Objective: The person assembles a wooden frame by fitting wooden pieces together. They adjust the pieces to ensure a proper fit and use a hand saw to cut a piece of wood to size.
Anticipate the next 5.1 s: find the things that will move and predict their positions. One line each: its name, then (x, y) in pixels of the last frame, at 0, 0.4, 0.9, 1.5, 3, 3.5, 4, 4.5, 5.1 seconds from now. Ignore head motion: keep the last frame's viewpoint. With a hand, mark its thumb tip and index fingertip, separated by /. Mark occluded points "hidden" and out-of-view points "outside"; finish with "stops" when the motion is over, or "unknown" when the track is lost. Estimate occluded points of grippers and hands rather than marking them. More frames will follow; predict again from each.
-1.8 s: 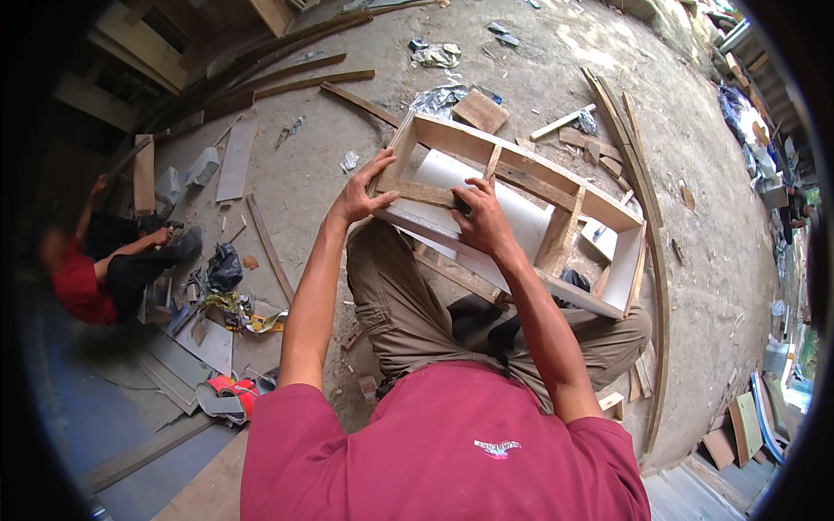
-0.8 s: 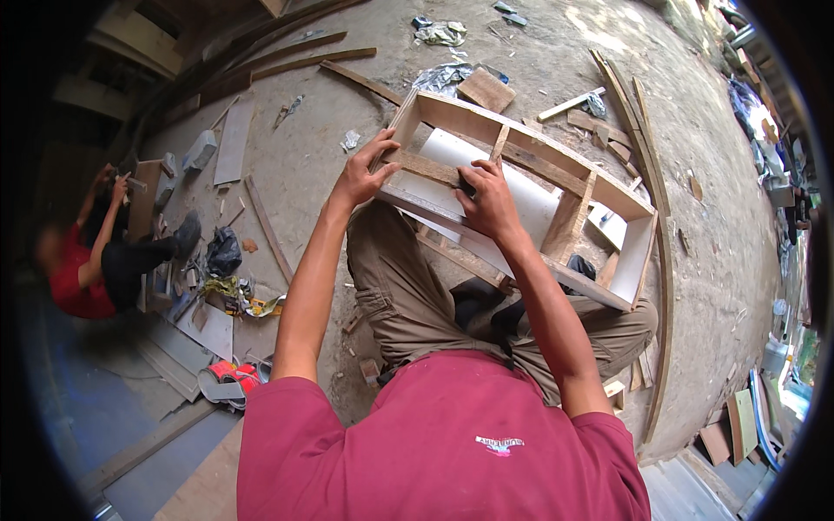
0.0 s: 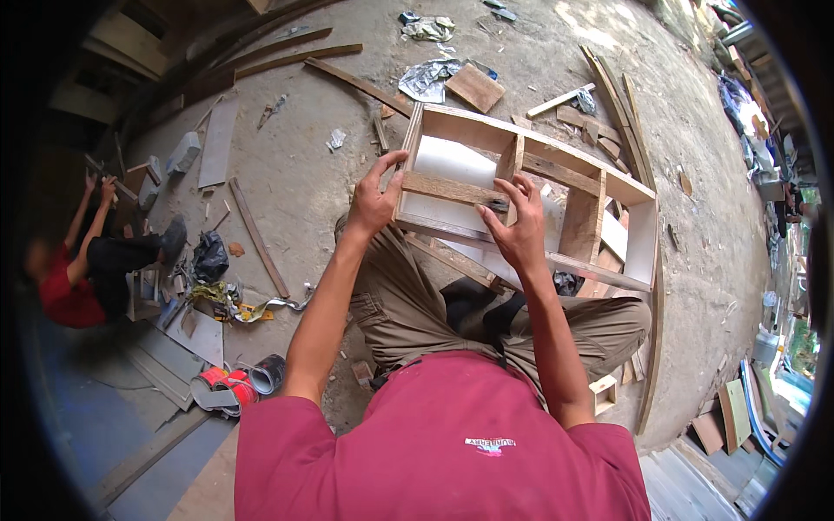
wooden frame with dividers: (524, 195) (532, 195) (532, 197) (538, 193) (543, 197) stops
short wooden crosspiece: (451, 190) (464, 198) (456, 199) (467, 195) (462, 191) (457, 189) (469, 190) (451, 187) (448, 188)
left hand: (401, 173)/(401, 153) (417, 182)/(402, 161) (412, 181)/(402, 168) (440, 198)/(430, 165) (423, 195)/(419, 171) (418, 194)/(413, 172) (435, 193)/(427, 156) (501, 210)/(513, 192) (507, 209)/(511, 189)
right hand: (486, 207)/(498, 181) (491, 219)/(508, 189) (485, 216)/(492, 193) (500, 217)/(505, 190) (501, 213)/(505, 186) (496, 212)/(499, 186) (506, 214)/(520, 179) (511, 218)/(518, 181) (513, 217)/(522, 183)

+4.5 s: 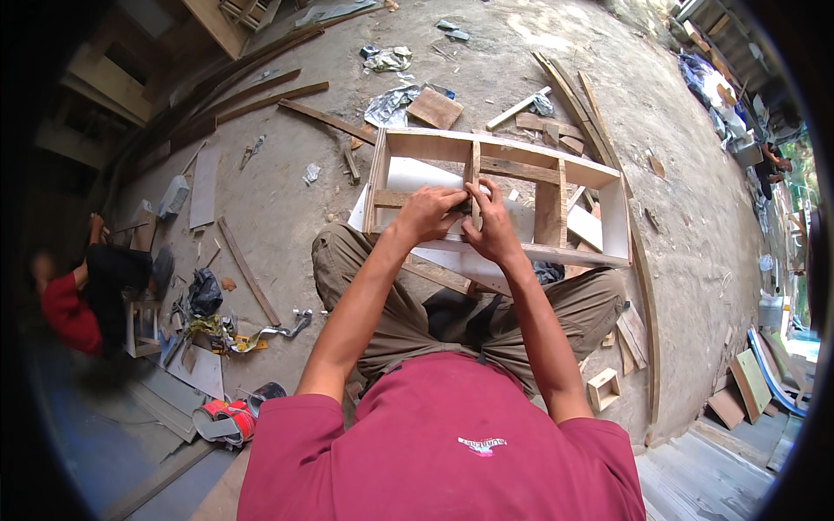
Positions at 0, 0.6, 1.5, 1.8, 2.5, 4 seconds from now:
wooden frame with dividers: (498, 195) (499, 197) (464, 198) (474, 204) (503, 205) (504, 205)
short wooden crosspiece: (408, 199) (405, 200) (374, 181) stops
left hand: (459, 215)/(467, 196) (464, 213)/(465, 193) (380, 227)/(380, 214) (439, 232)/(442, 218) (504, 216)/(493, 199) (509, 211)/(495, 194)
right hand: (468, 220)/(470, 185) (470, 219)/(473, 186) (521, 267)/(529, 253) (524, 268)/(534, 256) (558, 279)/(559, 283) (590, 287)/(606, 299)

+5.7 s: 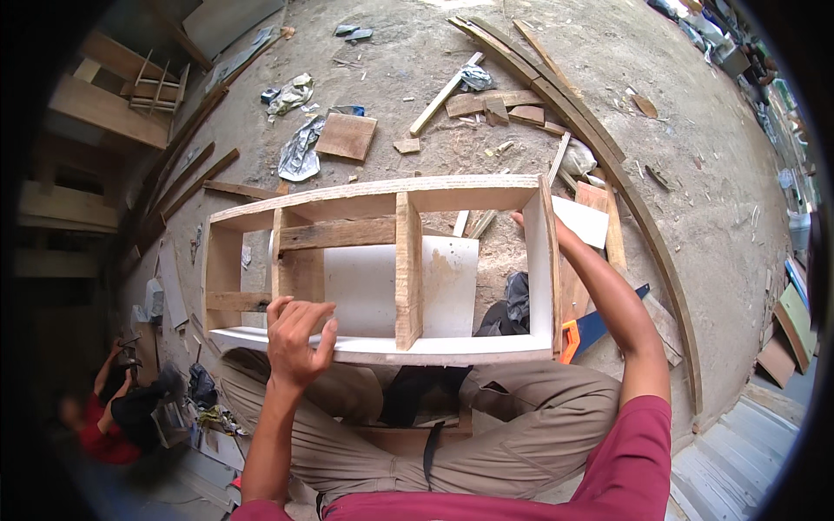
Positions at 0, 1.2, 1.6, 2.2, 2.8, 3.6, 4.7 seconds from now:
wooden frame with dividers: (378, 270) (365, 278) (344, 318) (349, 298) (334, 307) stops
long wooden strip: (560, 76) (620, 118) (686, 200) (640, 262) (589, 248) (582, 249) (587, 258)
left hand: (332, 323)/(331, 310) (344, 299)/(344, 290) (568, 425)/(580, 377) (418, 334)/(410, 320) (407, 380)/(394, 340) (460, 384)/(459, 336) (404, 350)/(403, 305)
right hand: (513, 214)/(513, 205) (680, 258)/(681, 288) (644, 356)/(610, 347) (604, 356)/(586, 350) (492, 363)/(480, 349) (488, 364)/(482, 373) (592, 340)/(604, 311)

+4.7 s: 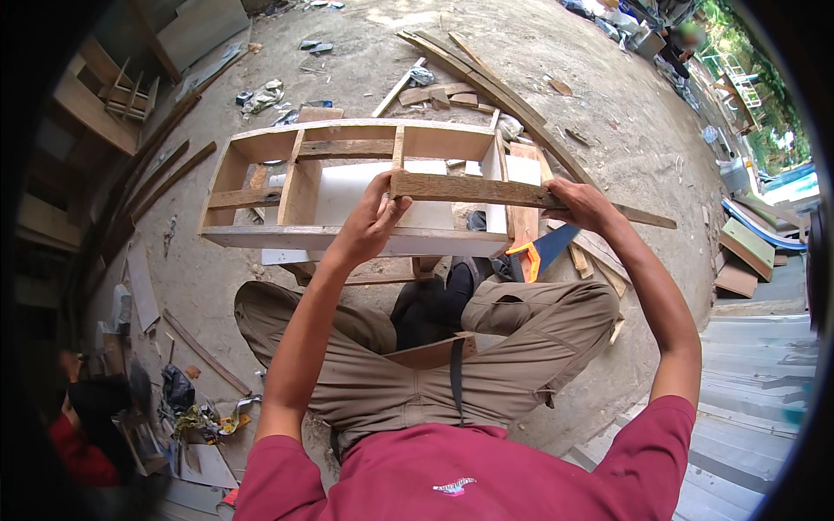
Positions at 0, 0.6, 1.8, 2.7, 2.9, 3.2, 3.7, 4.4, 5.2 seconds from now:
long wooden strip: (528, 195) (551, 214) (550, 219) (545, 222) stops
left hand: (411, 201)/(404, 175) (407, 228)/(394, 187) (410, 229)/(398, 201) (406, 230)/(401, 202) (408, 230)/(402, 204) (410, 227)/(406, 205) (409, 223)/(403, 201) stops
right hand: (546, 216)/(548, 190) (561, 232)/(569, 208) (561, 241)/(569, 217) (559, 243)/(566, 221) (562, 243)/(567, 221) (565, 243)/(567, 219) (563, 251)/(565, 224) (565, 249)/(567, 222) (557, 248)/(564, 227)

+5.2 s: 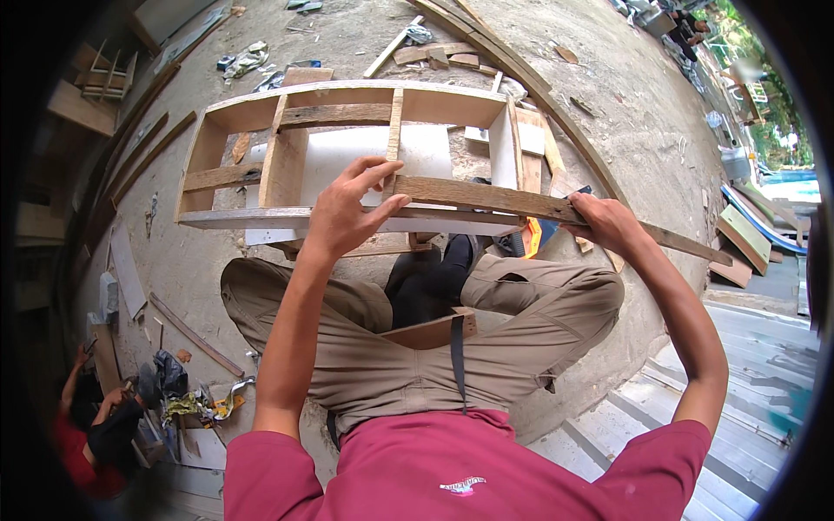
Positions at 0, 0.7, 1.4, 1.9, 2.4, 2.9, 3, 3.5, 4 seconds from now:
wooden frame with dividers: (349, 154) (353, 156) (359, 158) (360, 159) (360, 159) (360, 156) (363, 154) (376, 145) (377, 148)
hand saw with orange and yellow handle: (543, 232) (543, 232) (543, 232) (543, 232) (543, 232) (543, 232) (543, 232) (551, 221) (577, 220)
left hand: (407, 199)/(401, 174) (401, 200)/(395, 172) (396, 199)/(394, 173) (395, 197)/(395, 171) (394, 198)/(393, 172) (392, 199)/(390, 172) (392, 200)/(390, 173) (382, 206)/(391, 173) (385, 208)/(390, 176)
right hand: (566, 229)/(575, 207) (562, 218)/(570, 194) (530, 204)/(536, 186) (519, 200)/(527, 184) (519, 198)/(526, 186) (571, 215)/(576, 229) (553, 237)/(555, 257) (503, 240)/(514, 233) (567, 224)/(567, 229)

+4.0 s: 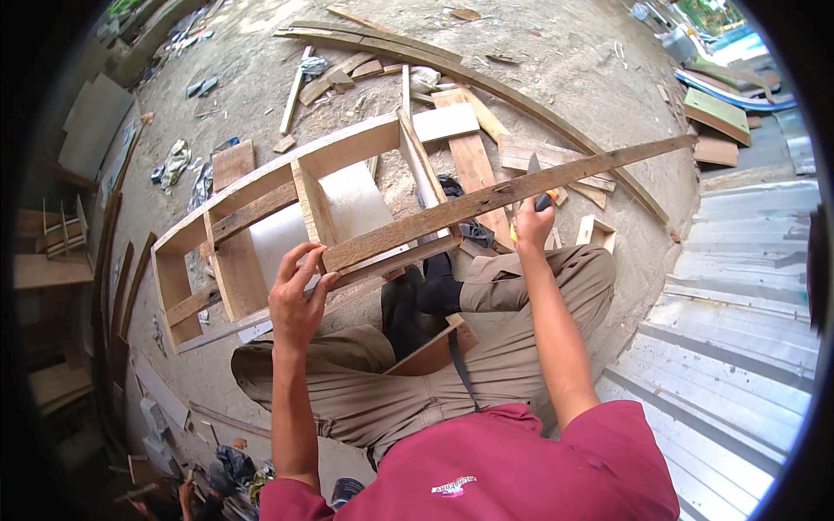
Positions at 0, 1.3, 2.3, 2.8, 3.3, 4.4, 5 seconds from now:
wooden frame with dividers: (300, 228) (267, 251) (252, 243) (261, 241) (257, 242) (255, 254) (257, 247)
long wooden strip: (515, 190) (482, 205) (494, 220) (500, 218) (471, 220) (479, 208) (481, 203)
hand saw with orange and yellow handle: (534, 186) (356, 147) (400, 177) (450, 157) (419, 154) (393, 152) (395, 154)
left hand: (333, 277)/(323, 248) (349, 265)/(337, 245) (375, 266)/(345, 251) (370, 261)/(345, 244) (314, 244)/(304, 215) (303, 248)/(306, 239) (331, 263)/(307, 243)
right hand: (525, 194)/(528, 198) (405, 243)/(398, 222) (414, 247)/(426, 228) (466, 245)/(469, 215) (465, 237)/(452, 207) (469, 215)/(465, 213) (465, 213)/(459, 209)

